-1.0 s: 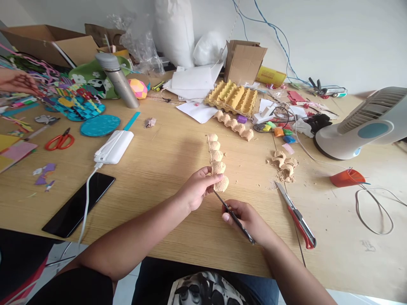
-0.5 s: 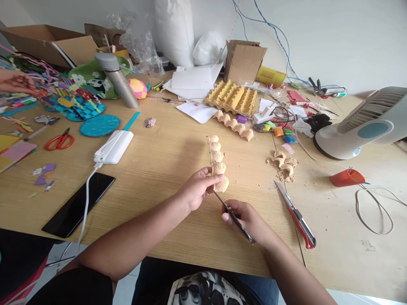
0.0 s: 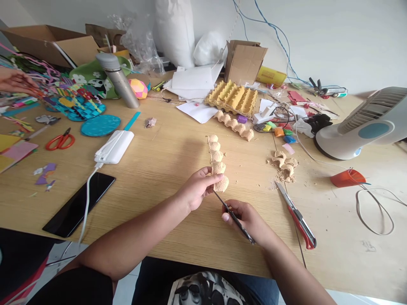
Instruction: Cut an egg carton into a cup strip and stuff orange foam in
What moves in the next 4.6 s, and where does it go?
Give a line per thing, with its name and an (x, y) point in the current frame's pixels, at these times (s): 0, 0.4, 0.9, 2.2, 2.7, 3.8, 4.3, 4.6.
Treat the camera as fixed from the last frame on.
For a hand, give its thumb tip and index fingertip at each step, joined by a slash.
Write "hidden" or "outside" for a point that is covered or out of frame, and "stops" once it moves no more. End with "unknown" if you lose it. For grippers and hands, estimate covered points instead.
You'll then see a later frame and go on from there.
egg carton cup strip: (217, 162) (217, 162) (217, 162) (217, 162) (212, 158) (225, 159) (221, 156) (220, 153)
black scissors: (234, 218) (233, 217) (234, 217) (235, 219) (233, 218) (250, 200) (243, 209) (243, 209)
left hand: (226, 174)/(220, 171) (226, 174)/(220, 171) (226, 176)/(221, 172) (226, 177)/(220, 172) (222, 172)/(217, 168) (222, 173)/(228, 169) (220, 176)/(224, 164) (218, 174)/(222, 161)
right hand: (217, 219)/(226, 219) (217, 219)/(224, 218) (218, 219)/(228, 220) (219, 218)/(228, 220) (216, 217)/(228, 220) (234, 197)/(238, 190) (233, 206)/(230, 201) (231, 206)/(229, 204)

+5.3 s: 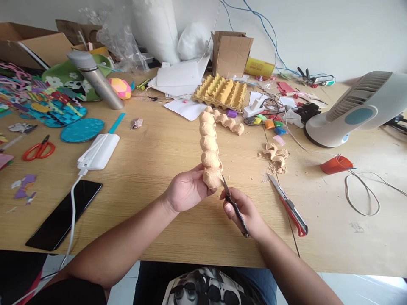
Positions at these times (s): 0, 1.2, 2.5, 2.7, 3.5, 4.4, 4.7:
egg carton cup strip: (209, 149) (209, 147) (206, 146) (207, 146) (198, 148) (197, 160) (195, 153)
black scissors: (234, 206) (233, 207) (232, 208) (233, 208) (245, 188) (252, 184) (270, 176)
left hand: (207, 171)/(209, 160) (206, 172)/(213, 161) (203, 167)/(211, 162) (202, 166)/(211, 162) (199, 159)/(201, 158) (190, 179)/(187, 169) (208, 178)/(202, 158)
right hand: (222, 205)/(220, 201) (221, 204)/(223, 207) (216, 210)/(219, 204) (216, 210)/(221, 205) (235, 180)/(236, 181) (238, 177)/(243, 174) (259, 169)/(263, 165)

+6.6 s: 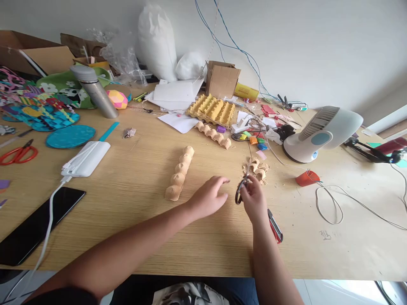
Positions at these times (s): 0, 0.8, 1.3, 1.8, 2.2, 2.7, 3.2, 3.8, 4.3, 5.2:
black scissors: (242, 186) (243, 200) stops
small bag of orange foam: (252, 140) (252, 140) (252, 140) (253, 139) (218, 182) (210, 190) (211, 193) (205, 190) stops
left hand: (226, 192)/(230, 181) (212, 209)/(212, 196) (212, 210)/(212, 197) (212, 210)/(213, 197) (209, 206)/(213, 197) (196, 185)/(197, 187) (199, 193)/(196, 195) (202, 198)/(201, 203) stops
right hand: (239, 184)/(243, 176) (244, 194)/(249, 194) (252, 140)/(259, 139) (254, 140)/(252, 143) (222, 181)/(219, 182) (209, 188)/(209, 186) (211, 189)/(209, 188) (200, 197)/(204, 201) (205, 193)/(202, 202) (204, 197)/(202, 201)

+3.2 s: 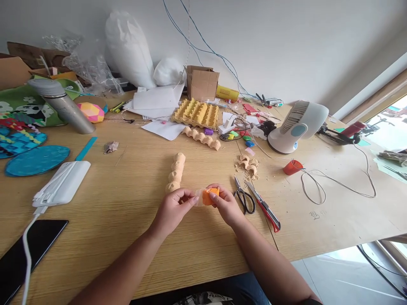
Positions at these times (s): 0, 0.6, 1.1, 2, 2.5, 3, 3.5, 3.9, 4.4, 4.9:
small bag of orange foam: (209, 196) (203, 193) (201, 195) (200, 193) (204, 194) (206, 194) (203, 195) (206, 196) (206, 198) (205, 201)
left hand: (198, 198)/(195, 200) (201, 202)/(200, 207) (205, 203)/(203, 207) (203, 203)/(202, 207) (199, 201)/(199, 205) (197, 204)/(196, 212) (197, 204)/(196, 212) (196, 203)/(194, 213) (192, 199)/(191, 208) (197, 202)/(196, 210)
right hand: (209, 192)/(207, 191) (199, 202)/(204, 205) (203, 197)/(201, 206) (203, 200)/(202, 205) (204, 201)/(202, 206) (203, 205)/(203, 208) (203, 205)/(201, 210) (202, 205)/(203, 211) (203, 207)/(201, 213) (209, 198)/(208, 202)

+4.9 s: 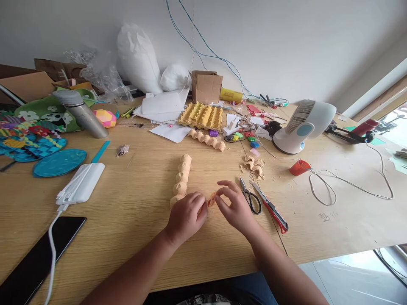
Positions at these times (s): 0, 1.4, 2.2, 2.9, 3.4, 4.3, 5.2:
small bag of blue foam: (254, 145) hidden (233, 178) stops
small bag of pink foam: (254, 153) (254, 153) (254, 153) (254, 153) (254, 153) (260, 147) (245, 150)
left hand: (203, 201)/(203, 209) (203, 204)/(204, 211) (202, 202)/(203, 210) (200, 198)/(201, 201) (203, 200)/(203, 206) stops

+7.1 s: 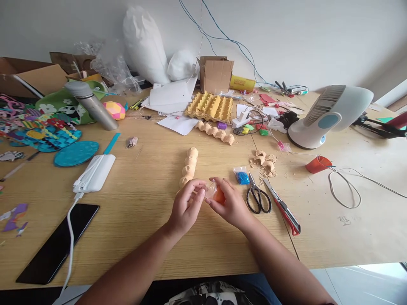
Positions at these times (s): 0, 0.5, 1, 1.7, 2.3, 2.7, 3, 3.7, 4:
left hand: (203, 190)/(206, 187) (208, 194)/(211, 195) (213, 195)/(215, 198) (211, 190)/(214, 190) (211, 192)/(210, 197) (208, 195)/(210, 197) (206, 194)/(207, 195) (181, 190)/(181, 187) (177, 195)/(175, 190)
right hand: (206, 199)/(208, 179) (209, 200)/(205, 181) (208, 206)/(203, 181) (214, 191)/(216, 189) (212, 196)/(216, 193) (208, 197)/(215, 194) (211, 194)/(217, 193) (208, 200)/(211, 199) (211, 195)/(217, 194)

